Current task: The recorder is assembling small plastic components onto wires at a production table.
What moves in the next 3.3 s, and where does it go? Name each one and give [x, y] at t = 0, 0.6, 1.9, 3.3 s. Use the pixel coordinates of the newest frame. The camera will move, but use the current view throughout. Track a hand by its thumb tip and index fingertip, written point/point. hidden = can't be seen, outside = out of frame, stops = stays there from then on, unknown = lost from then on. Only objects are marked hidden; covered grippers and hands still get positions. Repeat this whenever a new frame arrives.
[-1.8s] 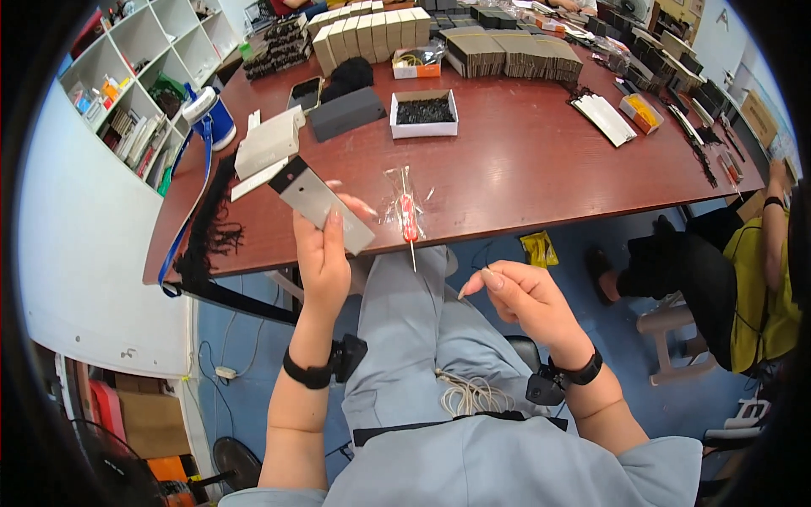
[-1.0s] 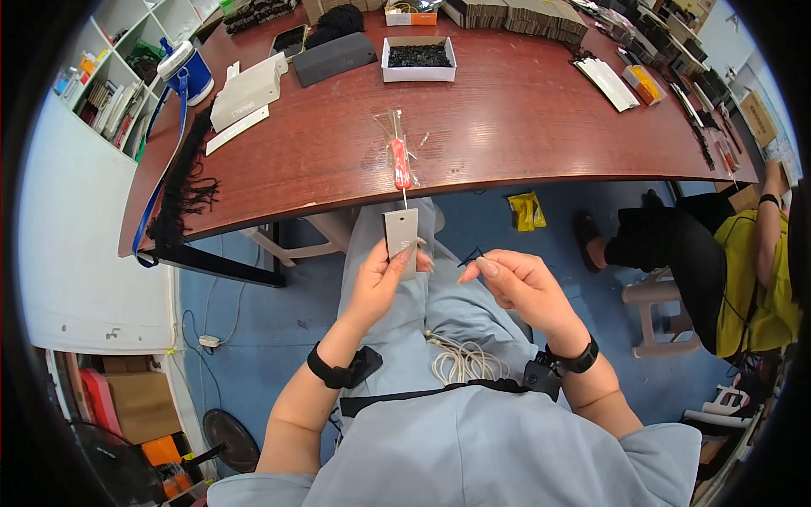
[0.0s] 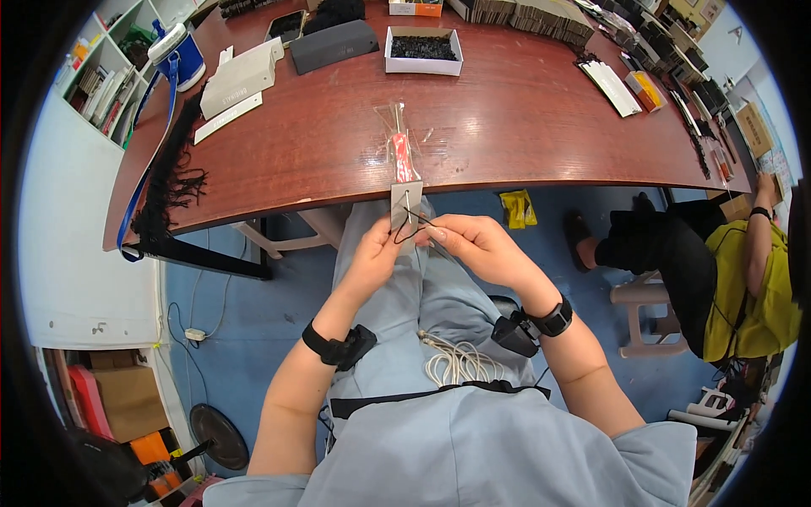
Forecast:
gray paper hang tag set: [405, 209] [408, 247] [420, 304] [556, 78]
black cord loop with fastener: [411, 224] [449, 234] [437, 268] [514, 71]
left hand: [406, 228]/[418, 216] [404, 260]/[416, 250] [424, 311]/[441, 310] [353, 272]/[378, 263]
right hand: [435, 232]/[420, 239] [488, 229]/[473, 247] [459, 290]/[429, 242] [579, 92]/[581, 90]

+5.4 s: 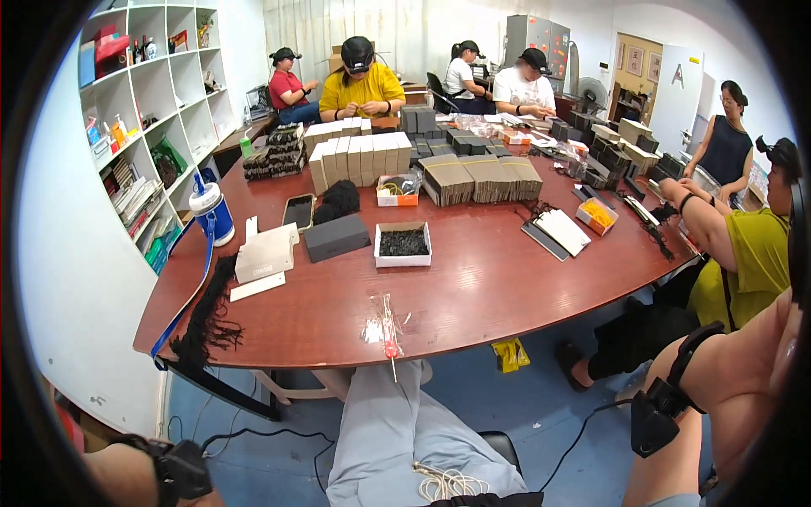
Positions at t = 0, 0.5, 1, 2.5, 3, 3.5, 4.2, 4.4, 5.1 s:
loose black cord: hidden hidden hidden [344, 363] [385, 382] [389, 404] [286, 303] [305, 288] [338, 289]
black cord: hidden hidden hidden [335, 356] [413, 353] [458, 362] [524, 373] [545, 353] [529, 370]
right hand: [703, 304]/[703, 271] [670, 327]/[672, 291] [648, 370]/[640, 315] [377, 385]/[358, 388] [427, 333]/[405, 332] [577, 304]/[558, 299] [561, 331]/[543, 334] [565, 330]/[547, 334] [549, 343]/[533, 347]

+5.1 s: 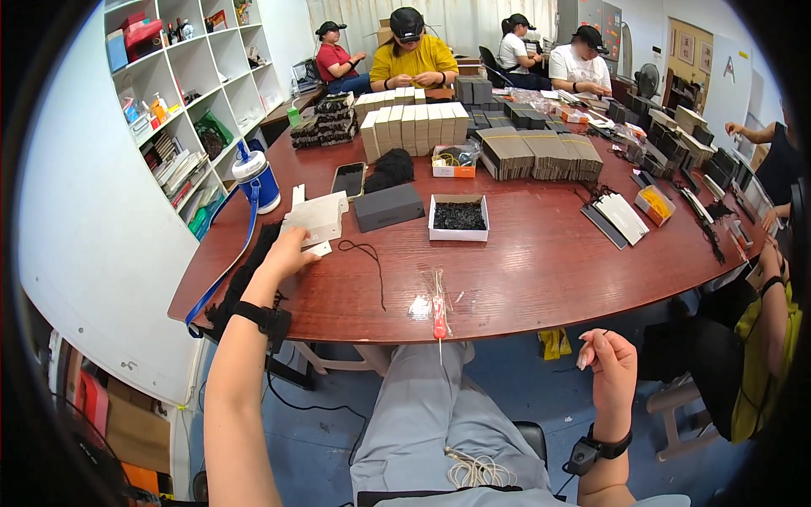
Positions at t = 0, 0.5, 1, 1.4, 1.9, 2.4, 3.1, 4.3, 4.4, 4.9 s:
black cord: [578, 363] [587, 366] [576, 372] [583, 374] [577, 374] [471, 351] [407, 286] [432, 286] stops
small black plastic fastener: hidden hidden hidden hidden hidden hidden hidden [459, 209] [457, 210] [447, 221]
left hand: [314, 259]/[307, 244] [310, 258]/[309, 242] [381, 226]/[380, 216] [352, 225]/[352, 220] [388, 248]/[387, 242] [482, 333]/[493, 325] [401, 220]/[411, 224] [429, 254]/[436, 257] stops
right hand: [602, 335]/[584, 338] [600, 338]/[584, 339] [601, 340]/[585, 342] [600, 346]/[585, 349] [585, 345]/[570, 347] [475, 361]/[467, 355] [460, 226]/[459, 220] [463, 211]/[465, 208] [462, 209]/[466, 207] [456, 232]/[451, 224]

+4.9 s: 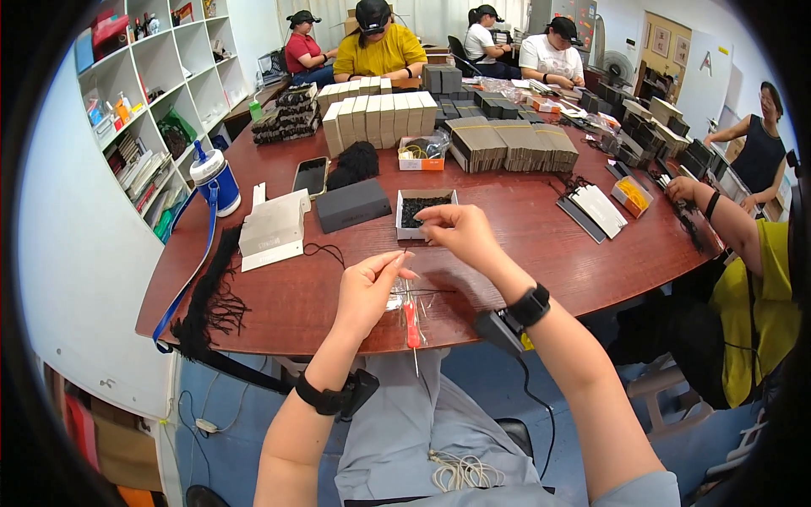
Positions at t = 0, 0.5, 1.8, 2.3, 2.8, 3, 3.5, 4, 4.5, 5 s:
black cord: [400, 289] [393, 286] [417, 291] [404, 292] [407, 319] [401, 341] [434, 413] [432, 401] [438, 367] [451, 359]
small black plastic fastener: [417, 218] [431, 249] [425, 283] [425, 289] [426, 315] [427, 345] [436, 366] [440, 370] [442, 362] hidden
left hand: [400, 259]/[408, 254] [374, 267]/[379, 262] [411, 303]/[414, 292] [383, 300]/[389, 290] [388, 307]/[396, 296] [383, 325]/[399, 310] [418, 370]/[443, 360] [422, 380]/[444, 368] [425, 379]/[431, 366] [429, 380]/[436, 362]
right hand: [427, 229]/[422, 221] [439, 252]/[436, 244] [436, 286]/[437, 282] [429, 295]/[429, 289] [442, 319]/[439, 313] [448, 348]/[445, 338] [476, 370]/[460, 367] [472, 368]/[460, 363] [469, 374]/[461, 360] [487, 349]/[476, 361]

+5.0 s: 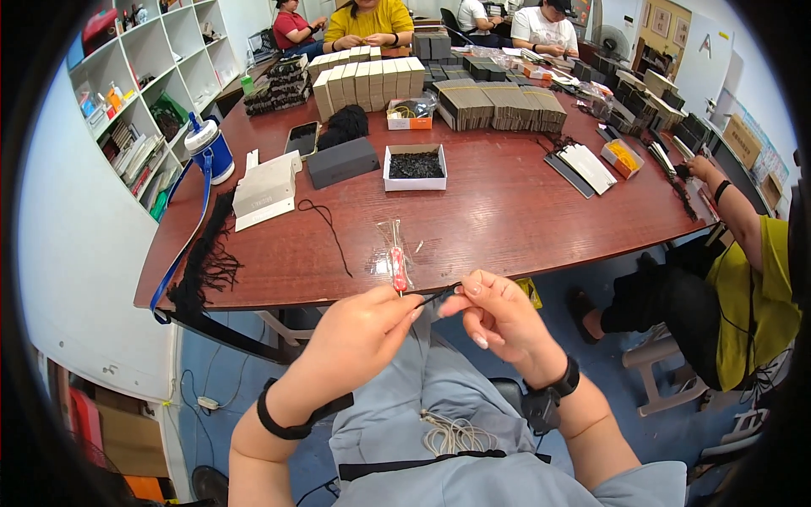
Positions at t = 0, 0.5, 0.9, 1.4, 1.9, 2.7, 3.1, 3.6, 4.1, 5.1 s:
black cord: [433, 297] [424, 327] [431, 318] [439, 335] [434, 351] [436, 354] [412, 311] [419, 324] [422, 323] [427, 330]
left hand: [412, 318]/[418, 300] [435, 333]/[441, 299] [436, 323]/[436, 308] [437, 334]/[448, 314] [430, 345]/[428, 341] [421, 349]/[432, 348] [399, 327]/[399, 315] [402, 333]/[404, 323] [404, 331]/[408, 323] [416, 352]/[418, 331]
right hand: [469, 286]/[460, 300] [452, 307]/[451, 309] [451, 310]/[461, 307] [441, 323]/[439, 318] [443, 321]/[451, 330] [449, 350]/[436, 340] [473, 282]/[448, 289] [440, 331]/[422, 315] [440, 331]/[431, 314] [439, 346]/[427, 314]

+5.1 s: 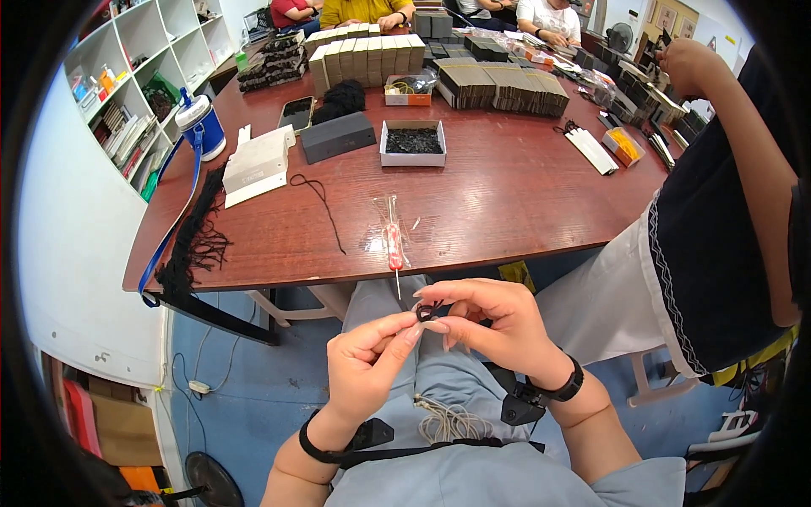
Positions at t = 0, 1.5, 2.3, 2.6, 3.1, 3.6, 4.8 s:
black cord: [426, 312] [430, 315] [434, 319] [432, 324] [436, 319] [434, 320] [436, 338]
left hand: [414, 334]/[416, 313] [420, 331]/[420, 315] [425, 335]/[424, 316] [427, 337]/[429, 319] [428, 336]/[426, 319] [427, 333]/[428, 317] [419, 345]/[423, 338]
right hand: [438, 328]/[426, 295] [456, 327]/[451, 302] [450, 331]/[450, 308] [451, 321]/[454, 306] [457, 309]/[459, 297] [450, 322]/[444, 302] [455, 341]/[455, 327]

